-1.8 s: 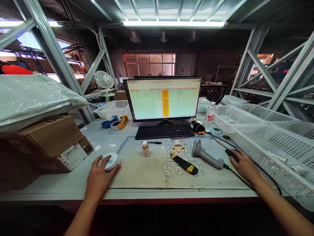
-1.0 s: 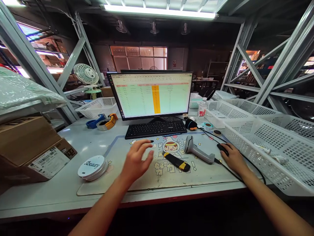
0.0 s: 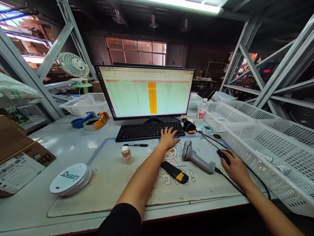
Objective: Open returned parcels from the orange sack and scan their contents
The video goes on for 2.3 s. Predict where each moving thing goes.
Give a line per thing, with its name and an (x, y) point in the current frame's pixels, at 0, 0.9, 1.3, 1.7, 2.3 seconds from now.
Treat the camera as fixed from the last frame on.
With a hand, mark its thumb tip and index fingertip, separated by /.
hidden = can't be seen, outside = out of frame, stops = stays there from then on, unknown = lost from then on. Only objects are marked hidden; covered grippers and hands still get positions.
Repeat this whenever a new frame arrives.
left hand: (180, 139)/(177, 131) (180, 138)/(176, 130) (179, 137)/(176, 130) (179, 137)/(176, 130) (182, 131)/(178, 128)

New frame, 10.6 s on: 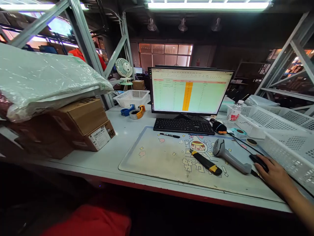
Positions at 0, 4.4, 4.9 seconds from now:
yellow mailer parcel: hidden outside (108, 218)
orange sack: (91, 221) outside (75, 227)
right hand: (255, 164)/(255, 154) (113, 229)/(116, 221) unknown

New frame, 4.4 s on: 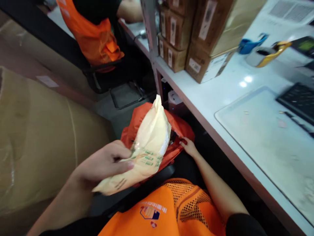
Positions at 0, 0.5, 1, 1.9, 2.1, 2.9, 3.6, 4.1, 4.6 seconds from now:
yellow mailer parcel: (145, 149) (204, 148) (267, 147) (274, 146) (268, 147) (266, 144) (267, 141) stops
orange sack: (157, 134) (204, 140) stops

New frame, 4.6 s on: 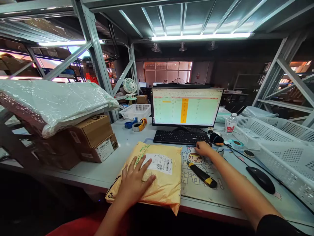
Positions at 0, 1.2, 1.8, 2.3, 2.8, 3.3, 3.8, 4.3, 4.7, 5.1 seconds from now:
black computer mouse: (261, 180) (258, 175) (258, 173) (258, 173) (259, 177) (260, 178) (260, 178) (260, 177) (258, 177) (258, 176)
right hand: (196, 148)/(197, 149) (255, 177)/(252, 168) (256, 176)/(253, 167) (256, 176)/(253, 168) (257, 178)/(256, 171) (258, 179)/(257, 173) (258, 178)/(257, 173) (258, 179)/(257, 173) (257, 178)/(256, 172) (256, 177)/(255, 170)

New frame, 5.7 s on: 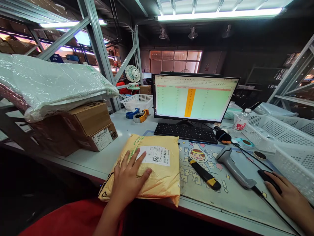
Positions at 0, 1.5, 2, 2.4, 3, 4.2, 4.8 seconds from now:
black computer mouse: (269, 182) (269, 181) (269, 181) (268, 181) (267, 181) (287, 201) (287, 201)
black and yellow utility knife: (205, 174) (205, 174) (205, 174) (205, 174) (205, 174) (202, 171) (181, 153)
yellow mailer parcel: (146, 167) (146, 167) (146, 167) (146, 167) (146, 167) (119, 149) (138, 160)
left hand: (146, 167)/(145, 154) (147, 167)/(145, 154) (147, 167)/(145, 154) (146, 167)/(145, 154) (146, 166)/(145, 153) (98, 136)/(103, 139) (109, 141)/(109, 143)
right hand: (267, 181)/(265, 173) (266, 182)/(262, 173) (266, 180)/(263, 172) (265, 181)/(266, 172) (264, 182)/(262, 172) (204, 173)/(206, 161) (178, 160)/(172, 143)

